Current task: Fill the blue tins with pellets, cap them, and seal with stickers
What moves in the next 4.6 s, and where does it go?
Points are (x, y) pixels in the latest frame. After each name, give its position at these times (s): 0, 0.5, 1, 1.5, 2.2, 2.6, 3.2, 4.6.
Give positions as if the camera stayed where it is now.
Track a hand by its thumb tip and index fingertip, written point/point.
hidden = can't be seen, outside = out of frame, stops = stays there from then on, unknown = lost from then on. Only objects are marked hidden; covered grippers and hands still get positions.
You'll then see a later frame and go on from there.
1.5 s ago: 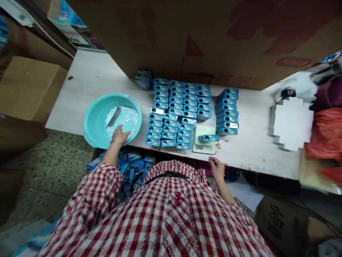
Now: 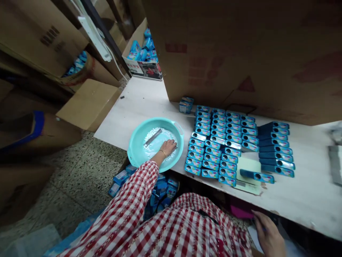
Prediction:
blue tin: (281, 171) (281, 171) (281, 171) (281, 171) (281, 171) (281, 171) (281, 171) (288, 177)
pale green digital scale: (248, 176) (248, 176) (248, 176) (248, 176) (248, 176) (247, 176) (251, 186) (269, 191)
handful of white pellets: hidden (160, 142) (221, 188) (246, 186) (229, 197) hidden hidden (247, 197)
left hand: (176, 148)/(176, 146) (157, 136)/(160, 139) (219, 179)/(225, 180) (244, 177)/(251, 178) (229, 184)/(233, 191) (238, 188)/(232, 184) (241, 199)/(240, 194) (247, 189)/(255, 193)
right hand: (254, 221)/(252, 213) (246, 202)/(240, 198) (230, 199)/(224, 189) (266, 185)/(258, 181) (284, 191)/(279, 186) (261, 188)/(256, 182) (268, 210)/(259, 203) (289, 182)/(284, 179)

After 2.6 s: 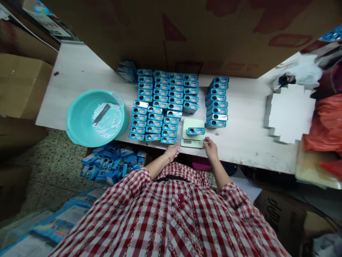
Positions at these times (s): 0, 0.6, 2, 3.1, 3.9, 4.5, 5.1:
blue tin: (216, 124) (216, 124) (217, 127) (200, 136) stops
pale green digital scale: (193, 133) (196, 141) stops
handful of white pellets: hidden hidden (179, 149) (169, 154) (175, 147) (169, 150) (178, 151)
left hand: (182, 145)/(181, 143) (187, 153)/(188, 150) (181, 143)/(185, 144) (172, 149)/(178, 146) (178, 142)/(182, 141) (172, 145)/(176, 142) (181, 142)/(188, 144)
right hand: (204, 142)/(204, 138) (207, 157)/(203, 154) (219, 131)/(217, 129) (172, 156)/(170, 153) (212, 137)/(208, 134) (207, 141)/(211, 132) (182, 153)/(178, 148)

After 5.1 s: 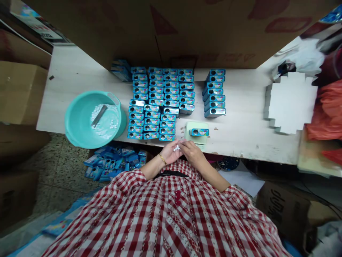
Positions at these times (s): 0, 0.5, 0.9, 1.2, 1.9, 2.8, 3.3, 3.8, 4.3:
handful of white pellets: (176, 148) (182, 139) (174, 148) (169, 153) hidden hidden hidden hidden hidden
left hand: (179, 139)/(185, 140) (185, 132)/(189, 130) (174, 139)/(181, 139) (169, 144)/(176, 146) (185, 136)/(188, 134) (146, 135)/(146, 132) (140, 135)/(139, 133) (123, 134)/(122, 132) (117, 131)/(109, 126)
right hand: (180, 149)/(176, 145) (196, 133)/(194, 132) (183, 149)/(179, 144) (172, 155)/(169, 153) (199, 134)/(196, 131) (222, 134)/(221, 132) (212, 136)/(210, 134) (199, 131)/(198, 130) (184, 136)/(188, 131)

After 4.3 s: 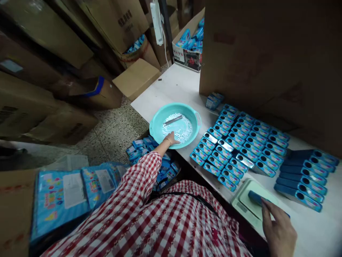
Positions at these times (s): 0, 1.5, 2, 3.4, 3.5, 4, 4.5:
blue tin: (263, 202) (263, 202) (263, 202) (268, 206) (267, 205) (260, 175) (260, 176)
blue tin: (305, 199) (305, 199) (305, 199) (305, 199) (305, 199) (305, 199) (296, 196)
handful of white pellets: hidden (221, 194) (239, 205) (229, 194) (229, 194) (224, 191) (226, 192)
left hand: (181, 142)/(175, 133) (223, 185)/(232, 188) (242, 196)/(251, 202) (232, 189)/(237, 189) (232, 189)/(237, 190) (228, 186)/(233, 187) (229, 187)/(234, 188)
right hand: (263, 207)/(263, 199) (226, 204)/(223, 191) (248, 209)/(242, 204) (271, 214)/(278, 202) (269, 213)/(275, 202) (263, 181)/(263, 173) (300, 204)/(294, 201)

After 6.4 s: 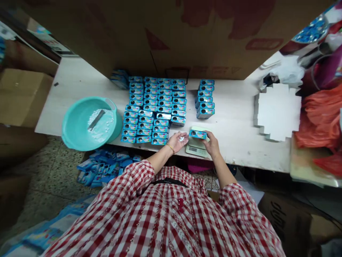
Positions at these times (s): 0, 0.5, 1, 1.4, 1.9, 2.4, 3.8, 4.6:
blue tin: (198, 135) (191, 137) (201, 137) (201, 140) (201, 138) (201, 138) (201, 139) (175, 126)
handful of white pellets: (182, 138) (181, 138) (180, 138) (174, 143) (168, 159) (169, 157) (164, 151) (156, 154)
left hand: (181, 133)/(186, 133) (183, 131)/(189, 130) (182, 132)/(185, 130) (176, 138)/(180, 137) (172, 152)/(175, 152) (173, 151)/(175, 152) (167, 146)/(171, 145) (160, 148)/(162, 145)
right hand: (202, 138)/(201, 131) (189, 146)/(180, 140) (204, 141)/(206, 135) (203, 145)/(209, 137) (174, 159)/(172, 155) (174, 158)/(172, 154) (203, 142)/(207, 132) (200, 116)/(200, 113)

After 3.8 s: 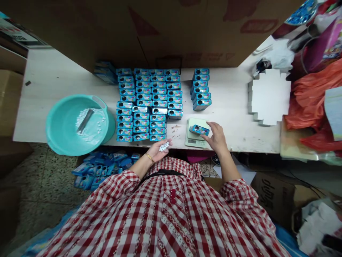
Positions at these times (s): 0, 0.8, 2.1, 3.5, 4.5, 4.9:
blue tin: (200, 131) (173, 120) stops
blue tin: (203, 104) (201, 103) (199, 130) stops
handful of white pellets: (164, 146) (156, 150) (167, 154) (161, 147) (179, 139) (174, 139)
left hand: (167, 141)/(171, 140) (160, 144)/(161, 141) (172, 151)/(176, 146) (164, 143)/(167, 139) (183, 133)/(188, 132) (177, 132)/(183, 131)
right hand: (202, 133)/(205, 123) (197, 108)/(196, 105) (173, 151)/(171, 151) (203, 132)/(202, 122) (191, 136)/(186, 135) (204, 130)/(200, 127)

